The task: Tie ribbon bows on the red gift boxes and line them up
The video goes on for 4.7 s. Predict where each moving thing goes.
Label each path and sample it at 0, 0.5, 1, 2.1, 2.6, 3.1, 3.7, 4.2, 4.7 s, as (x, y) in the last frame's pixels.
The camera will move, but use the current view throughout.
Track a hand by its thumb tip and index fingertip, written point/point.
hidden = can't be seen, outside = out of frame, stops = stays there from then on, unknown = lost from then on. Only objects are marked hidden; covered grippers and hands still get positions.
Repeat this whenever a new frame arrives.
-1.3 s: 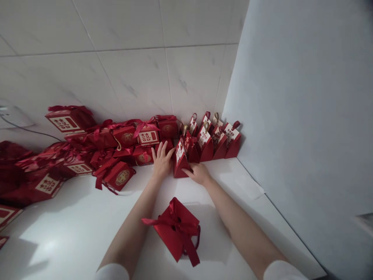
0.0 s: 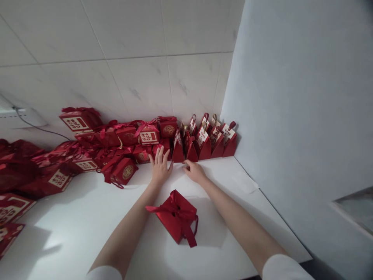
red gift box with ribbon bow and cord handle: (177, 216) (178, 219) (167, 195) (168, 194) (169, 192) (165, 195) stops
left hand: (173, 162)/(169, 151) (161, 180)/(163, 180) (152, 184)/(160, 177) (158, 187)/(151, 196) (159, 185)/(153, 194) (158, 184)/(153, 193) (164, 190)/(159, 181) (167, 192)/(164, 184) (167, 190)/(163, 186)
right hand: (184, 168)/(182, 164) (199, 232)/(182, 190) (189, 178)/(187, 176) (189, 185)/(184, 181) (152, 224)/(149, 222) (170, 211)/(162, 214) (185, 192)/(179, 189) (176, 204)/(169, 190) (177, 200)/(174, 185)

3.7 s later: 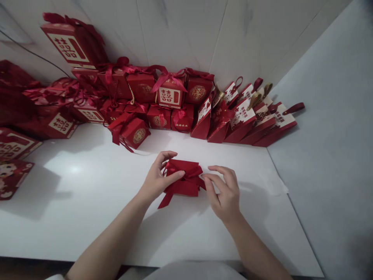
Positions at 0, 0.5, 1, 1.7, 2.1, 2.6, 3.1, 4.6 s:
red gift box with ribbon bow and cord handle: (183, 178) (182, 178) (183, 179) (183, 179) (184, 178) (187, 179) (190, 176) (188, 183)
left hand: (183, 172)/(176, 157) (186, 176)/(182, 162) (186, 173)/(181, 165) (186, 172)/(181, 164) (184, 171)/(180, 163) (177, 166)/(165, 175) (178, 164)/(169, 176) (180, 163)/(167, 181)
right hand: (209, 180)/(202, 176) (195, 192)/(190, 174) (196, 186)/(194, 167) (198, 180)/(203, 189) (203, 177)/(207, 189) (202, 170)/(207, 182) (209, 171)/(214, 184) (205, 176)/(215, 190)

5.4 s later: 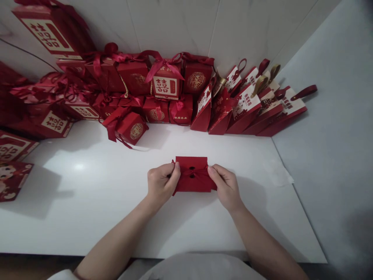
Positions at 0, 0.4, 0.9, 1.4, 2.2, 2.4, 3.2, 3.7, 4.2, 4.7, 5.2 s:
red gift box with ribbon bow and cord handle: (192, 174) (193, 171) (192, 171) (188, 176) (193, 183) (192, 179) (190, 174) (187, 173) (187, 171) stops
left hand: (176, 165)/(164, 181) (176, 165)/(166, 182) (176, 162)/(163, 177) (189, 168)/(182, 152) (194, 180)/(189, 162) (192, 177)/(185, 158) (189, 170)/(179, 153) (178, 159)/(181, 152) (180, 161)/(180, 158) (180, 160)/(178, 150) (180, 158)/(178, 152)
right hand: (210, 168)/(220, 182) (211, 166)/(222, 181) (210, 164)/(220, 178) (201, 183)/(211, 196) (212, 166)/(212, 170) (213, 172)/(209, 167) (211, 168)/(208, 157) (199, 194)/(194, 188) (173, 204)/(169, 194) (184, 204)/(175, 196) (190, 199)/(181, 200)

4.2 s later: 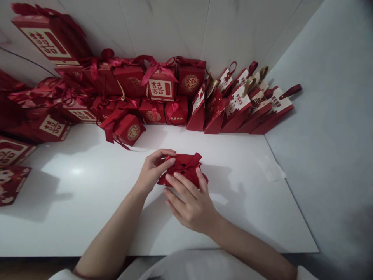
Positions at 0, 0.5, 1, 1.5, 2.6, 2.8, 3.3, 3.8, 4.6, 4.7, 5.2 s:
red gift box with ribbon bow and cord handle: (182, 169) (183, 169) (183, 168) (183, 170) (183, 171) (180, 169) (179, 167) (179, 167) (181, 167) (183, 166) (186, 155)
left hand: (175, 159)/(175, 157) (175, 158)/(173, 149) (175, 156)/(174, 152) (182, 163)/(177, 152) (188, 169)/(183, 160) (183, 165)/(178, 156) (180, 163)/(175, 155) (180, 163)/(174, 154) (169, 190)/(170, 150) (171, 186)/(174, 154) (172, 165)/(175, 151)
right hand: (169, 200)/(165, 191) (180, 199)/(171, 192) (185, 194)/(177, 196) (176, 206)/(171, 206) (186, 192)/(183, 198) (190, 193)/(185, 196) (205, 176)/(193, 169) (207, 177)/(204, 179) (194, 187)/(197, 155) (192, 189)/(197, 152) (198, 174)/(199, 151)

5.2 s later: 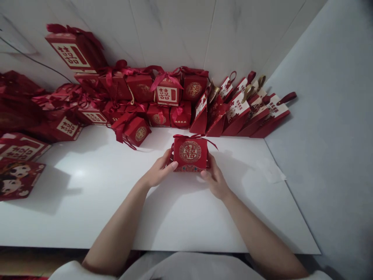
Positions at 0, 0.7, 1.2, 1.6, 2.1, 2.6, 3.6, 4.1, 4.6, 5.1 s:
left hand: (177, 162)/(180, 150) (177, 158)/(181, 152) (175, 155)/(180, 144) (170, 151)/(189, 155) (175, 156)/(195, 163) (166, 151)/(190, 153) (184, 160)/(201, 170) (183, 156)/(201, 166) (181, 158)/(191, 154) (185, 176)/(174, 137)
right hand: (201, 171)/(202, 150) (201, 168)/(205, 151) (204, 169)/(210, 152) (201, 169)/(207, 151) (203, 171)/(209, 156) (204, 172)/(201, 164) (211, 164)/(214, 149) (216, 167)/(222, 148) (216, 165)/(216, 152) (214, 159)/(210, 152)

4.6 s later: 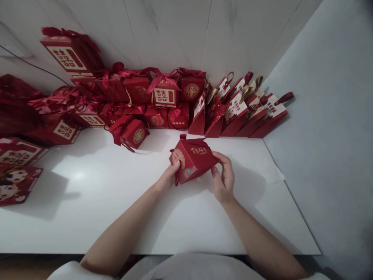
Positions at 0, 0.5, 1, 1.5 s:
red gift box with ribbon bow and cord handle: (193, 159) (189, 163) (183, 153) (183, 153)
left hand: (179, 161)/(189, 156) (184, 179)/(172, 139) (151, 147)/(150, 139) (152, 145)/(152, 137)
right hand: (215, 167)/(214, 154) (213, 161)/(209, 154) (215, 159)/(212, 148) (218, 150)/(209, 163)

